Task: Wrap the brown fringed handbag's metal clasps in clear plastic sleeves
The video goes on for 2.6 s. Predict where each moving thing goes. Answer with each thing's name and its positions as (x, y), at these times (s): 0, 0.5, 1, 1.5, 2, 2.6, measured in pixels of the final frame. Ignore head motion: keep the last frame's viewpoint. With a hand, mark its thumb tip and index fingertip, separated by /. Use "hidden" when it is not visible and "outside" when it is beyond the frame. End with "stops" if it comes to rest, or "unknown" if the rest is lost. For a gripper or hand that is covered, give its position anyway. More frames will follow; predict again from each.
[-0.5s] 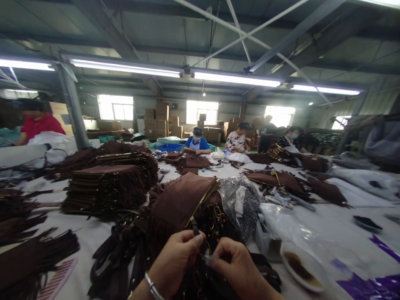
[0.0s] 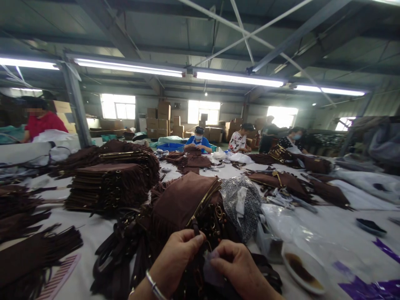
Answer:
clear plastic sleeve: (212, 268) (211, 270) (210, 269) (207, 262) (205, 263) (202, 256)
left hand: (206, 234)/(205, 246) (206, 236)/(204, 248) (204, 237)/(202, 250) (202, 240)/(204, 243) (197, 254)/(199, 253) (193, 234)/(195, 245)
right hand: (215, 263)/(214, 265) (213, 262)/(212, 264) (211, 261)/(209, 263) (201, 244)/(200, 253) (203, 240)/(199, 254) (204, 236)/(204, 245)

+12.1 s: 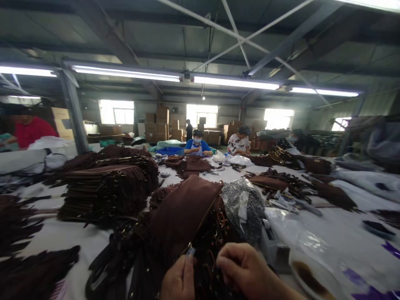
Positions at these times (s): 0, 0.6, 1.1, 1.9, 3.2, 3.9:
brown fringed handbag: (184, 212) (182, 217) (181, 218) (182, 217) (183, 221) (185, 220)
clear plastic sleeve: (190, 253) (188, 257) (186, 258) (186, 257) (192, 268) (195, 267)
left hand: (191, 256)/(198, 268) (187, 263)/(194, 273) (185, 263)/(193, 274) (187, 267)/(193, 271) (191, 273)/(192, 292) (195, 272)/(201, 287)
right hand: (219, 263)/(222, 276) (191, 257)/(197, 264) (189, 259)/(182, 247) (188, 255)/(188, 245) (196, 272)/(196, 265) (203, 266)/(202, 285)

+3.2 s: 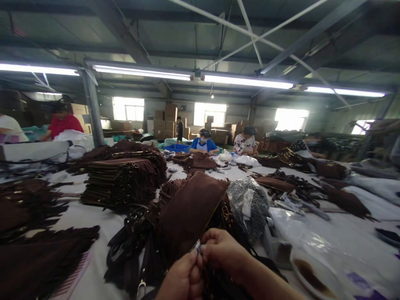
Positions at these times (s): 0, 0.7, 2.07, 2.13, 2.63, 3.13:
clear plastic sleeve: (198, 247) (200, 248) (198, 248) (198, 248) (202, 258) (195, 250)
left hand: (198, 250)/(198, 267) (200, 252)/(205, 266) (197, 255)/(199, 264) (198, 254)/(199, 264) (202, 256)/(207, 271) (201, 252)/(199, 272)
right hand: (201, 251)/(201, 247) (207, 247)/(206, 263) (206, 238)/(198, 255) (204, 239)/(198, 254) (202, 244)/(207, 256) (200, 244)/(200, 261)

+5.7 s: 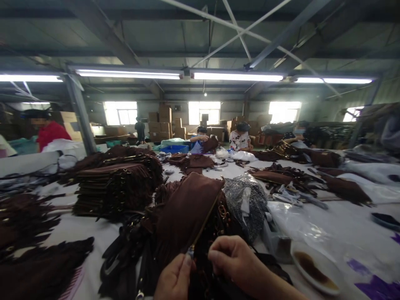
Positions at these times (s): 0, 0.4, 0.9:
left hand: (193, 256)/(192, 276) (191, 264)/(196, 276) (189, 272)/(196, 275)
right hand: (210, 256)/(211, 267) (193, 255)/(197, 264) (192, 258)/(200, 264)

